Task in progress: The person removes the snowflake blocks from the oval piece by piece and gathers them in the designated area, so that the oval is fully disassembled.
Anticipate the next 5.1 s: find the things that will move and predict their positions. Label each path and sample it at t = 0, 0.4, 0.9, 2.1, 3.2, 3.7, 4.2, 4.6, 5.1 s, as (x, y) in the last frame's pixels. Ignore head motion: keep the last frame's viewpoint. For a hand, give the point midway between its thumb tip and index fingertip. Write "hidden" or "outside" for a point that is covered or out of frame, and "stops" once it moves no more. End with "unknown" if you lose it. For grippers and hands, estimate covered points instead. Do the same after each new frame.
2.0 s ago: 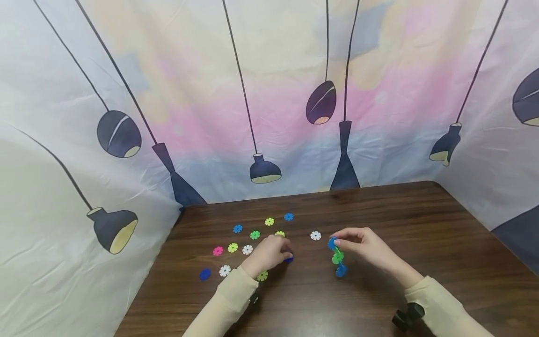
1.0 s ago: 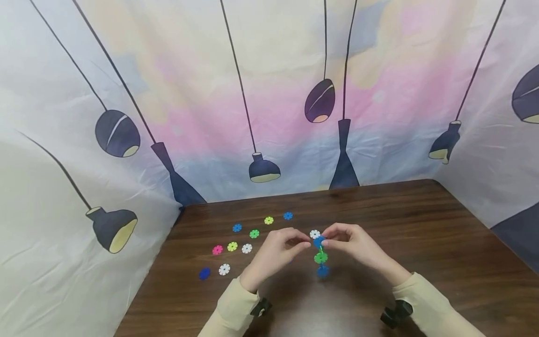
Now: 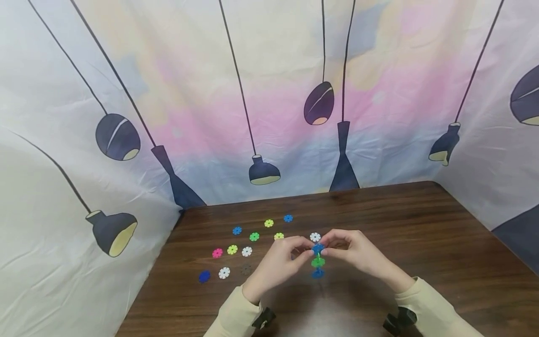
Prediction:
light blue snowflake block: (318, 249) (316, 244) (316, 241) (313, 244) (312, 246) (312, 249) (311, 246) (310, 250) (298, 239)
green snowflake block: (318, 262) (317, 258) (325, 250) (329, 255) (333, 254) (332, 257) (332, 255) (331, 258) (336, 255)
light blue snowflake block: (318, 274) (318, 272) hidden (342, 270) hidden hidden hidden hidden hidden
left hand: (310, 253) (308, 248) (308, 245) (305, 248) (304, 251) (303, 254) (303, 251) (304, 255) (288, 239)

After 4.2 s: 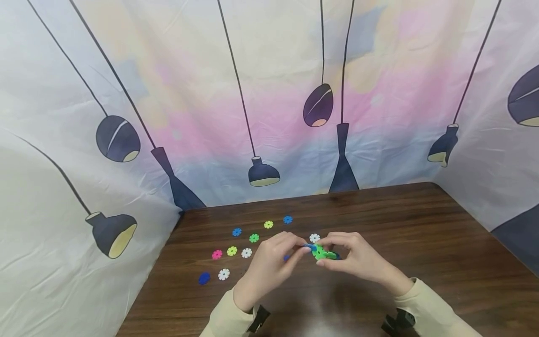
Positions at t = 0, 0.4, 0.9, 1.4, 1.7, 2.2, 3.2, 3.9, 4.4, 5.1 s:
light blue snowflake block: (311, 247) (310, 251) (298, 239) (269, 219) (278, 247) (280, 278) (280, 278) hidden hidden hidden
green snowflake block: (319, 253) (319, 257) (324, 253) (325, 243) (329, 239) (328, 240) (324, 245) (313, 263) (308, 263) (307, 263)
green snowflake block: (331, 256) (330, 259) (336, 256) (334, 246) (337, 244) (337, 245) (332, 249) (323, 264) (319, 266) (318, 265)
left hand: (303, 252) (303, 255) (288, 239) (261, 222) (271, 245) (274, 276) (275, 270) (299, 267) (302, 269) (303, 270)
right hand: (311, 257) (310, 261) (317, 257) (318, 247) (321, 243) (320, 244) (317, 248) (308, 265) (306, 266) (313, 269)

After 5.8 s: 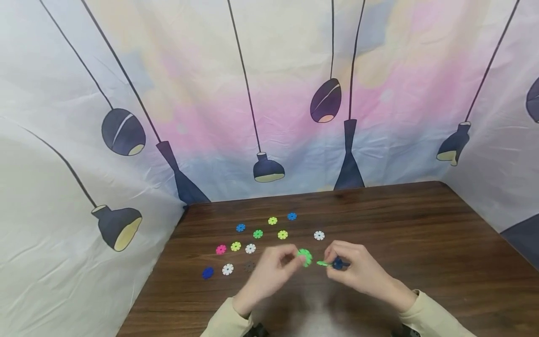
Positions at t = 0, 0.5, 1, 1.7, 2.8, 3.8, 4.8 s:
green snowflake block: (304, 257) (264, 226) (287, 229) (302, 236) (303, 238) hidden hidden
green snowflake block: (323, 264) (341, 240) (339, 239) (340, 239) (340, 237) (325, 241) (318, 244)
light blue snowflake block: (338, 264) (354, 242) (351, 240) (352, 239) hidden hidden (328, 248)
left hand: (295, 260) (260, 233) (280, 232) (295, 236) (297, 233) (313, 244) (315, 248)
right hand: (324, 268) (337, 245) (334, 242) (335, 242) (334, 241) (321, 242) (316, 250)

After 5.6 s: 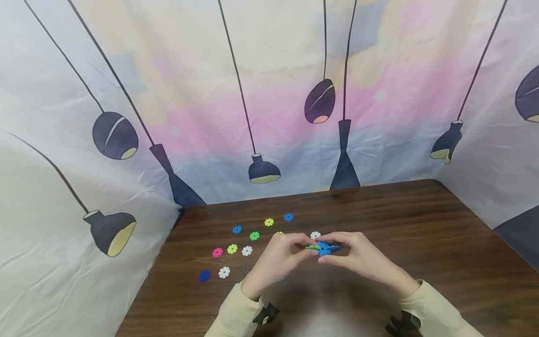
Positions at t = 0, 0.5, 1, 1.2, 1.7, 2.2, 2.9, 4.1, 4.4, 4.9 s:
green snowflake block: (313, 247) (312, 246) (313, 248) (313, 250) (292, 231) (304, 257) (308, 275) stops
light blue snowflake block: (324, 248) (323, 246) (325, 249) (325, 250) (341, 221) (342, 213) (339, 216) (318, 243) (319, 243) (314, 250)
light blue snowflake block: (334, 247) (334, 245) (337, 248) (337, 250) (353, 225) (354, 219) (350, 220) (329, 244) (328, 244) (324, 251)
left hand: (312, 253) (311, 251) (312, 254) (311, 256) (291, 234) (298, 258) (303, 276) (309, 246) (308, 248) (308, 252)
right hand: (311, 251) (312, 248) (315, 252) (315, 254) (332, 223) (336, 212) (332, 216) (313, 246) (314, 247) (319, 258)

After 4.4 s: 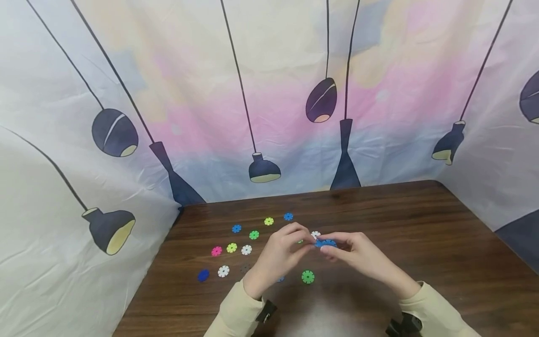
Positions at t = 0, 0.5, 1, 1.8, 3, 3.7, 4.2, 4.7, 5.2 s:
light blue snowflake block: (320, 243) (314, 250) (317, 253) (318, 255) (258, 236) (328, 250) (328, 259) stops
light blue snowflake block: (329, 244) (325, 251) (327, 253) (328, 254) (414, 213) (390, 204) (394, 201) (387, 202) (373, 207)
left hand: (308, 248) (309, 252) (310, 256) (310, 256) (253, 237) (321, 252) (322, 259) (321, 258) (310, 265)
right hand: (315, 247) (320, 258) (322, 259) (326, 260) (403, 219) (387, 213) (397, 209) (388, 209) (372, 211)

